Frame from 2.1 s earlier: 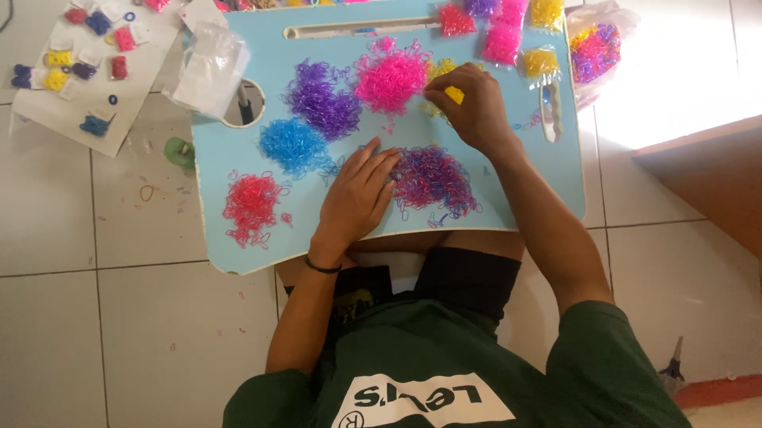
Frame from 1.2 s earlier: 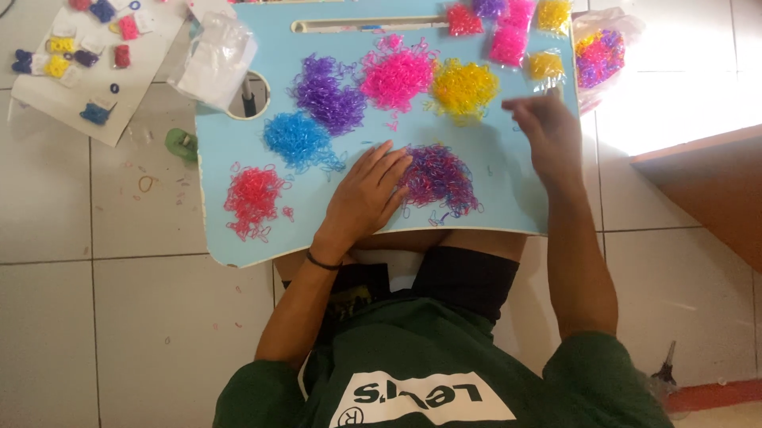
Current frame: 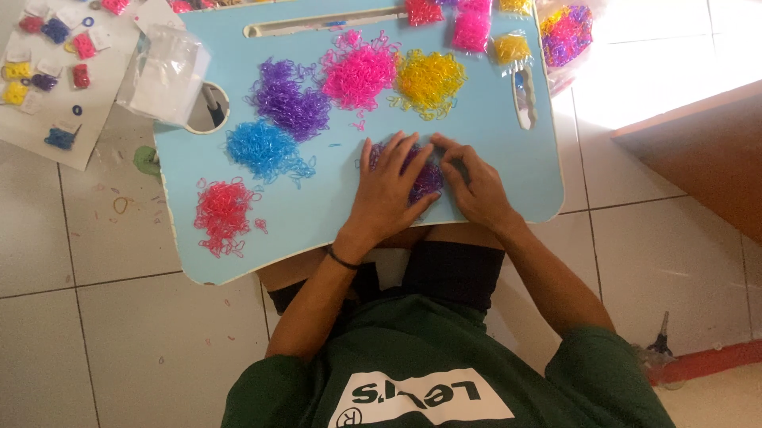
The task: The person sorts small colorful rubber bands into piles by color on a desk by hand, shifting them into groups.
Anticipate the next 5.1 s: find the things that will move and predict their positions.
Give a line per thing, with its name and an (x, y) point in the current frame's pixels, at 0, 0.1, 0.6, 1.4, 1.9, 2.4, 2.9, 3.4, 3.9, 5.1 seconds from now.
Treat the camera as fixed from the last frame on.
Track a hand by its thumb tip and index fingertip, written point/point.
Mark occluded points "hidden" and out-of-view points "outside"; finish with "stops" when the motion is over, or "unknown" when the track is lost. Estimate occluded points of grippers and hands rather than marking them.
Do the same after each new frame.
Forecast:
pile of mixed-color rubber bands: (411, 172) (411, 171) (408, 176) (384, 171) (381, 171) (407, 169) (414, 171) (413, 173) (409, 170) (415, 167)
left hand: (439, 194)/(431, 145) (429, 191)/(416, 142) (416, 200)/(398, 143) (372, 189)/(375, 167) (354, 172)/(359, 160) (345, 174)/(354, 165) (335, 168)/(342, 155) (382, 179)/(395, 157) (350, 180)/(366, 164) (341, 180)/(360, 161)
right hand: (441, 162)/(443, 162) (462, 153)/(462, 153) (442, 153)/(443, 151) (361, 210)/(379, 135) (359, 193)/(355, 157) (399, 182)/(390, 170) (396, 185)/(399, 145) (401, 194)/(398, 162) (403, 184)/(403, 170) (373, 194)/(378, 161)

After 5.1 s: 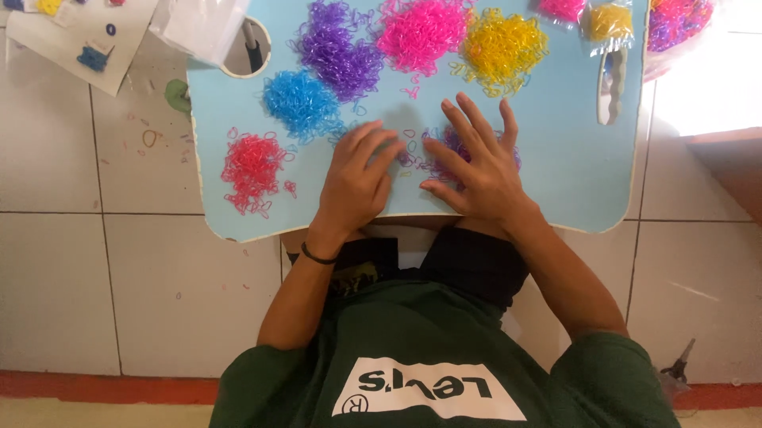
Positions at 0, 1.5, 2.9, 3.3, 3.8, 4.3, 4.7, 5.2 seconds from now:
left hand: (382, 159)/(405, 140) (406, 158)/(403, 154) (355, 146)/(384, 144) (406, 159)/(417, 123) (412, 166)/(419, 142) (416, 166)/(434, 137) (414, 166)/(413, 146) (415, 167)/(423, 140)
right hand: (415, 180)/(426, 144) (409, 199)/(404, 161) (408, 192)/(413, 156) (425, 162)/(443, 138) (424, 166)/(443, 138) (423, 178)/(431, 155) (434, 160)/(445, 146) (431, 161)/(440, 149)

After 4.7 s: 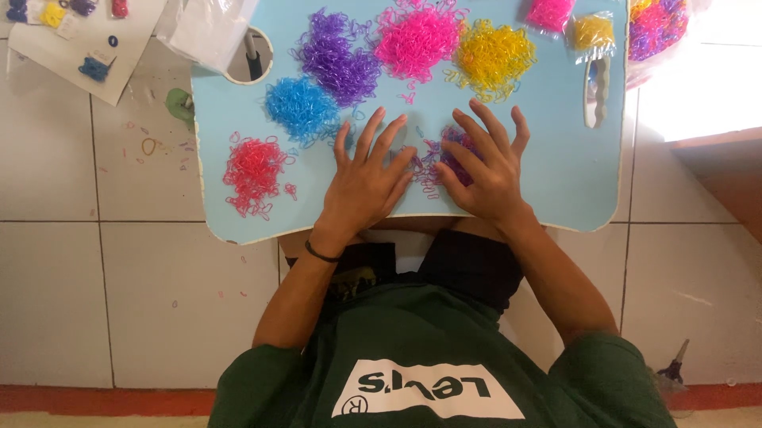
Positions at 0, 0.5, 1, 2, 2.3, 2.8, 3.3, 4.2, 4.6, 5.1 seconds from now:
left hand: (412, 168)/(411, 148) (414, 168)/(420, 142) (412, 168)/(418, 138) (411, 168)/(418, 149) (407, 164)/(411, 140) (388, 164)/(406, 147) (415, 175)/(429, 153) (417, 177)/(413, 165) (414, 171)/(421, 149) (416, 176)/(418, 156)
right hand: (431, 160)/(442, 147) (429, 162)/(437, 150) (422, 172)/(426, 149) (419, 176)/(418, 159) (423, 175)/(425, 160) (423, 174)/(429, 157) (450, 172)/(452, 160) (430, 185)/(437, 151) (425, 193)/(430, 155) (427, 191)/(436, 138)

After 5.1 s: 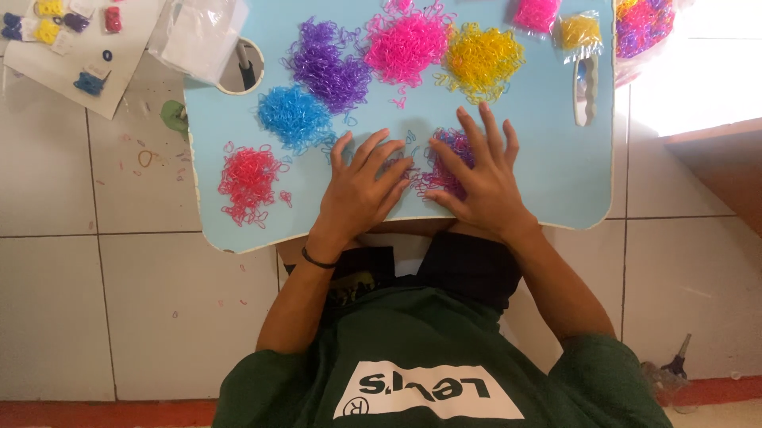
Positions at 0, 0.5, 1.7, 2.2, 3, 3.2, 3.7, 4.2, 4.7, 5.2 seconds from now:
left hand: (410, 178)/(411, 159) (419, 189)/(429, 161) (406, 172)/(405, 156) (414, 180)/(422, 159) (414, 180)/(414, 165) (412, 179)/(407, 165) (412, 182)/(416, 157) (409, 178)/(414, 158) (400, 173)/(399, 160) (404, 172)/(407, 148)
right hand: (421, 193)/(429, 140) (423, 186)/(439, 155) (416, 200)/(418, 158) (420, 190)/(434, 159) (420, 190)/(433, 162) (423, 189)/(436, 162) (420, 192)/(430, 154) (418, 190)/(432, 163) stops

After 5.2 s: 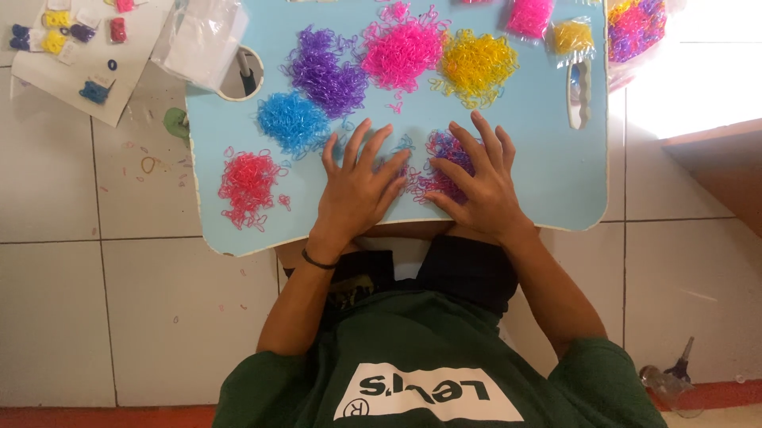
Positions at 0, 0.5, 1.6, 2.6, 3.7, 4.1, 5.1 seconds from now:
pile of mixed-color rubber bands: (450, 166) (452, 168) (449, 169) (452, 168) (446, 161) (429, 164) (425, 161)
left hand: (404, 174)/(406, 150) (396, 167)/(408, 142) (346, 153)/(355, 142) (318, 142)/(322, 133) (393, 174)/(388, 156) (393, 163)/(394, 156) (371, 157)/(385, 139)
right hand: (420, 191)/(430, 164) (422, 191)/(433, 161) (425, 189)/(438, 159) (438, 187)/(452, 157) (412, 198)/(463, 118) (414, 192)/(429, 128) (403, 196)/(411, 146)

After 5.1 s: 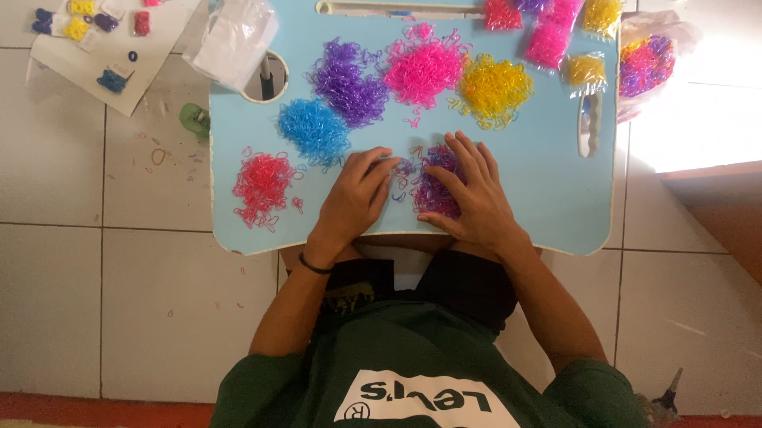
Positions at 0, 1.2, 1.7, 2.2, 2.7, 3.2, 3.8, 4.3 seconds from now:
left hand: (386, 175)/(400, 158) (382, 177)/(403, 164) (383, 178)/(397, 171) (384, 179)/(395, 176) (384, 176)/(402, 163) (385, 177)/(399, 169) (384, 175)/(399, 166) (365, 170)/(386, 172)
right hand: (414, 215)/(425, 167) (399, 227)/(399, 177) (398, 219)/(406, 166) (401, 214)/(414, 171) (401, 218)/(407, 173) (399, 216)/(413, 158) stops

